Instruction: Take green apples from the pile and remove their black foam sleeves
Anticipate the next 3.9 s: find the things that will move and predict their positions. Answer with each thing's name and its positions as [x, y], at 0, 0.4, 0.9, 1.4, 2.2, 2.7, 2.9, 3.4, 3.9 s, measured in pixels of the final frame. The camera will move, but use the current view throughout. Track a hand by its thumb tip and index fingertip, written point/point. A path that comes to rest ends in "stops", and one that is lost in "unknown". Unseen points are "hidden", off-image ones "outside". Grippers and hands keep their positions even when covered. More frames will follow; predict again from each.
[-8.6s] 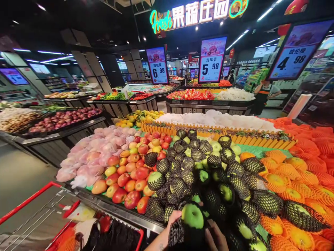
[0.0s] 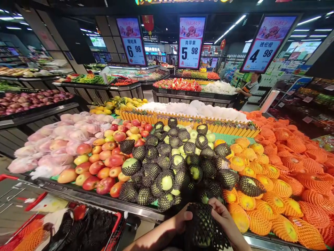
green apple in black foam sleeve: [201, 223] [171, 196] [156, 188] [146, 146] [161, 127] stops
left hand: [192, 215]/[208, 214] [165, 190]/[170, 183] [140, 183]/[150, 171] [140, 146]/[142, 140] [160, 130]/[161, 121] [156, 127]/[153, 122] [155, 124]/[149, 122] [170, 137]/[177, 129] [159, 142]/[165, 134]
right hand: [212, 207]/[209, 209] [161, 219]/[176, 183] [147, 197]/[162, 176] [154, 181]/[168, 166] [183, 197]/[197, 191] [175, 182]/[185, 174] [178, 185]/[189, 179] [181, 187]/[192, 181] [177, 185]/[187, 178]

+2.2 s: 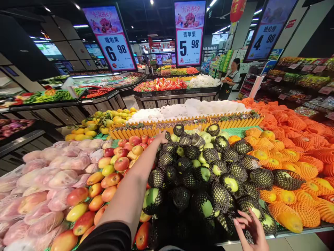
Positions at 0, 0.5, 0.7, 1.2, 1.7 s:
left hand: [169, 142]/[166, 131] [165, 141]/[157, 134] [162, 137]/[153, 136] [184, 148]/[189, 137] [179, 160]/[181, 148]
right hand: [236, 222]/[247, 208] [221, 207]/[227, 192] [225, 209]/[232, 195] [230, 210]/[236, 197] [224, 209]/[229, 194]

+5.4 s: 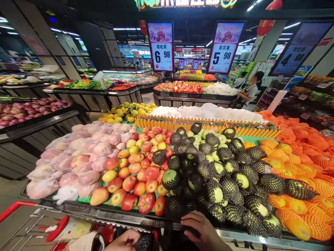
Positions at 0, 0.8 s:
black foam net sleeve: [144, 242] [266, 221]
left hand: outside/[137, 245] [271, 237]/[266, 227]
right hand: [185, 232]/[179, 224] [273, 229]/[266, 211]

